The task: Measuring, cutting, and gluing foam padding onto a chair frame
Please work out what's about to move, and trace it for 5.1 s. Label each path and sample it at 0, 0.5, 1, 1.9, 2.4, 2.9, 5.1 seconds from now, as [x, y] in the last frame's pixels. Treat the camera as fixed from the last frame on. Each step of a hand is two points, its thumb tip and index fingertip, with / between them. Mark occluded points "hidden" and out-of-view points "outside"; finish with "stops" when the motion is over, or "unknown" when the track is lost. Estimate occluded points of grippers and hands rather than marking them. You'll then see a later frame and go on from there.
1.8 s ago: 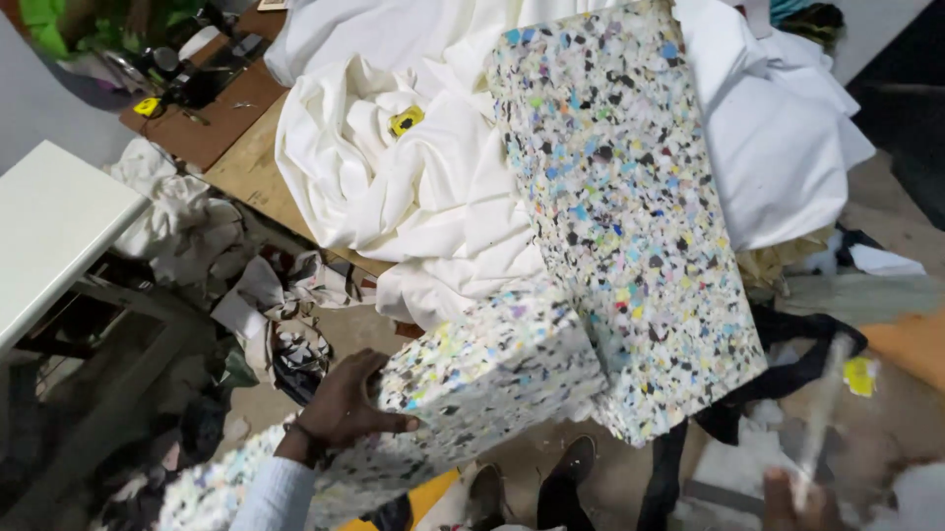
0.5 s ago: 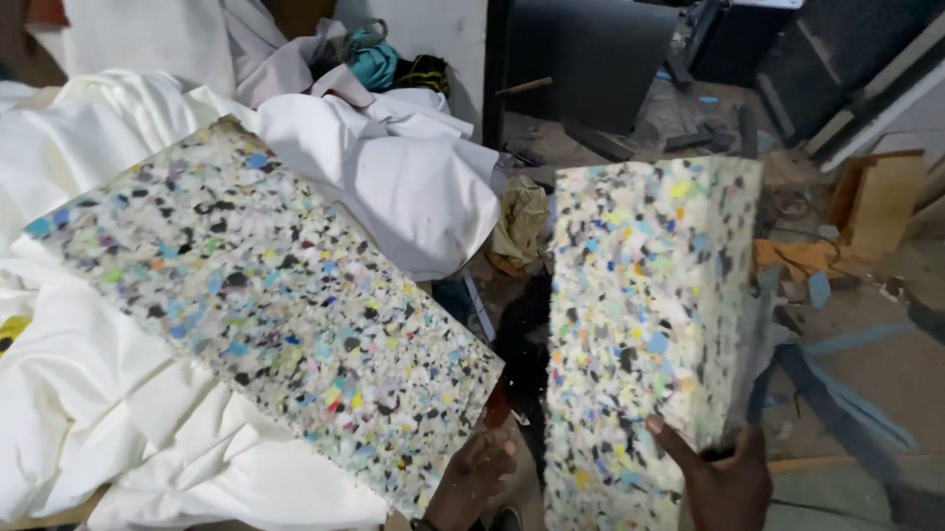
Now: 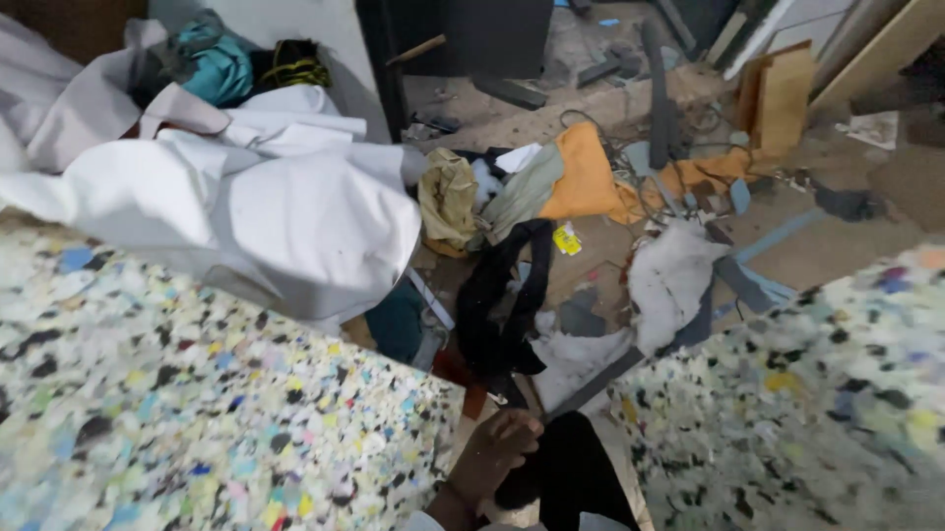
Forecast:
narrow speckled foam block: [642, 205] [670, 108] [691, 34] outside outside outside outside
left hand: [527, 420]/[538, 416] [619, 157]/[625, 164] [686, 2]/[669, 20] outside outside unknown

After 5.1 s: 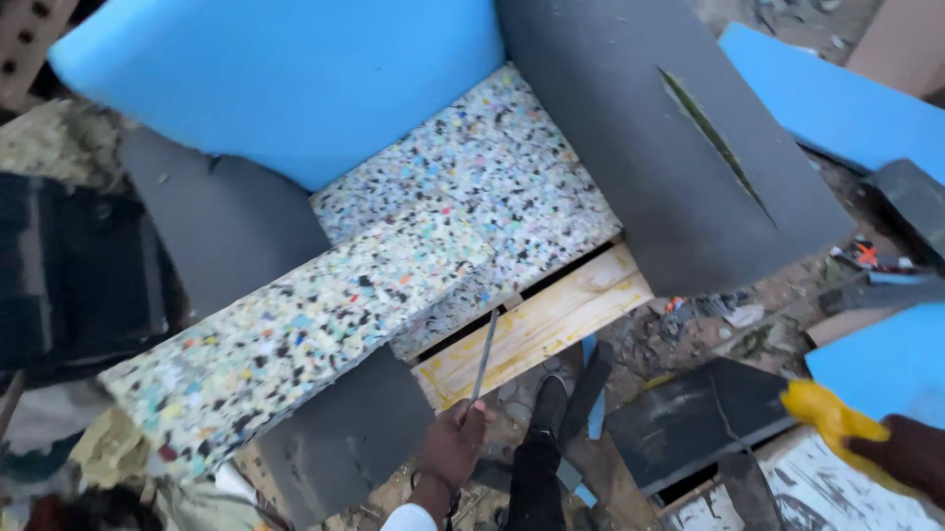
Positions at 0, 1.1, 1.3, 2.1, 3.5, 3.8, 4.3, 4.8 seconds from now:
narrow speckled foam block: [295, 339] [290, 340] [313, 335] [344, 314] [313, 323] [299, 327] [283, 322] [309, 326]
thin metal saw blade: [483, 361] [296, 334] [316, 336] [325, 332] [314, 331] [301, 349] [303, 313] [289, 336]
yellow plastic glue bottle: hidden [416, 289] [429, 249] [484, 219] [377, 271] [382, 289] [356, 345] [313, 277]
left hand: [478, 400]/[491, 423] [313, 347]/[285, 344] [326, 349]/[298, 340] [325, 346]/[299, 351] [322, 343]/[294, 340] [312, 351]/[285, 341] [278, 346]/[284, 374] [296, 372]/[328, 375]

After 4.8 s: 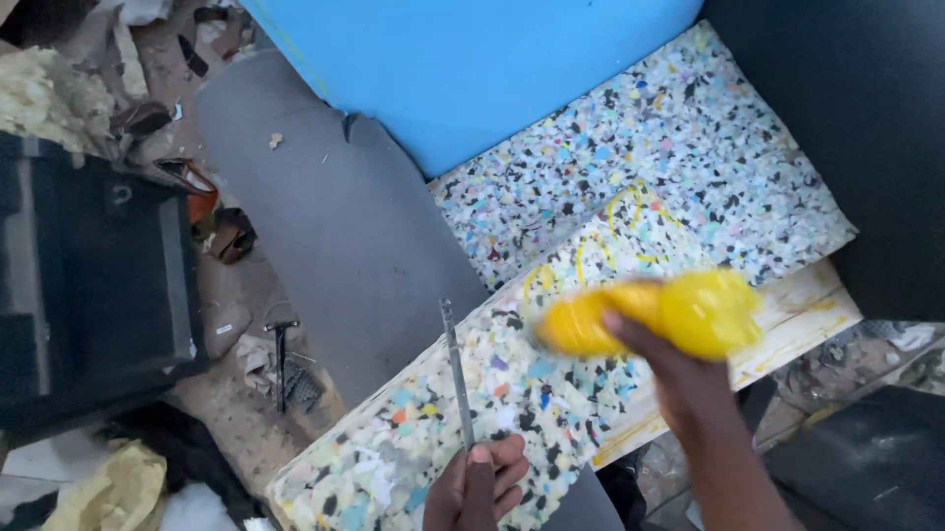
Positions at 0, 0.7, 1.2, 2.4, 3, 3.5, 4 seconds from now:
narrow speckled foam block: [495, 376] [518, 378] [525, 391] [527, 431] [513, 416] [518, 417] [520, 403]
thin metal saw blade: [461, 391] [418, 431] [390, 470] [306, 514] [319, 513] [299, 517] [279, 521]
yellow plastic glue bottle: [650, 317] [709, 451] [633, 463] [514, 417] hidden hidden hidden
left hand: [492, 450]/[525, 449] [467, 479]/[509, 472] outside/[478, 515] outside outside outside outside
right hand: [616, 323]/[640, 287] [643, 433]/[665, 397] [574, 455]/[585, 404] [468, 427]/[488, 365] unknown

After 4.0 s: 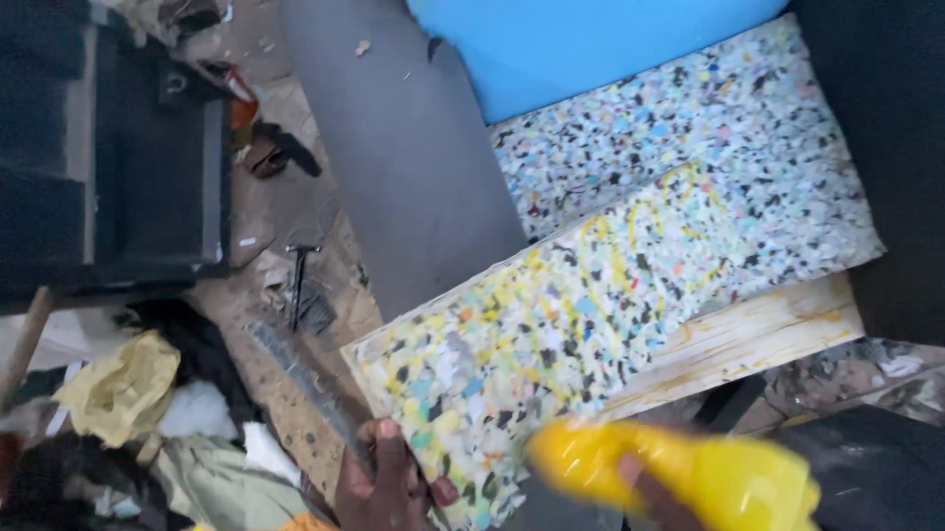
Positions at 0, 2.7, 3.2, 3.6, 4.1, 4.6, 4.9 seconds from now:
narrow speckled foam block: [546, 332] [742, 343] [645, 344] [657, 343] [658, 338] stops
thin metal saw blade: [314, 395] hidden [724, 264] [727, 266] stops
yellow plastic glue bottle: hidden [894, 354] [882, 326] [871, 340] [908, 289] [923, 257] [905, 244]
left hand: [383, 426]/[401, 436] [722, 435]/[704, 359] [695, 310]/[665, 284] [695, 312]/[667, 288] [699, 310]/[671, 290] [698, 315]/[669, 293] [704, 306]/[678, 291]

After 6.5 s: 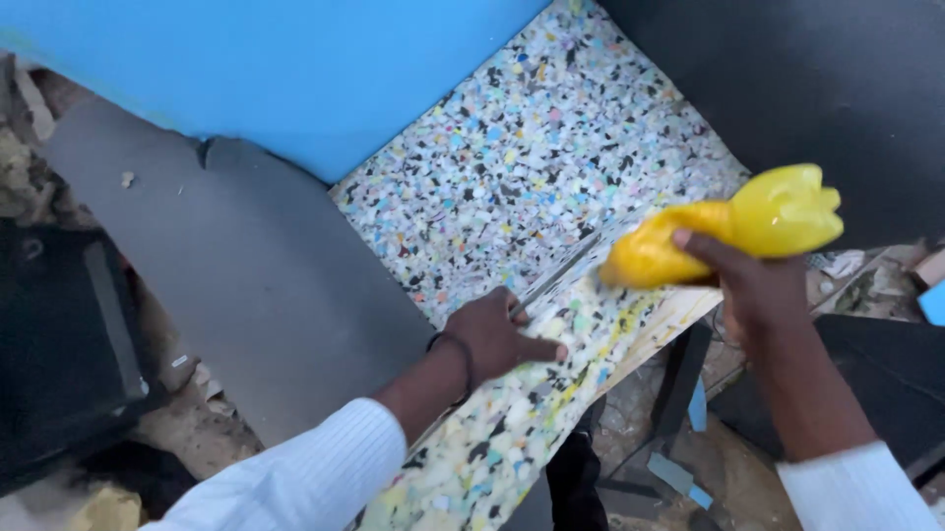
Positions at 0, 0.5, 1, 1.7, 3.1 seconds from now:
narrow speckled foam block: [517, 376] [494, 409] [474, 426] [427, 453] [405, 505]
thin metal saw blade: [549, 280] [498, 336] [439, 388] hidden hidden
yellow plastic glue bottle: [723, 232] [699, 254] [650, 370] [586, 487] outside
left hand: [566, 349]/[517, 325] [492, 436]/[459, 384] [439, 489]/[417, 427] outside outside
right hand: [682, 233]/[719, 205] [648, 261]/[689, 230] [592, 362]/[628, 322] [544, 490]/[519, 481] outside

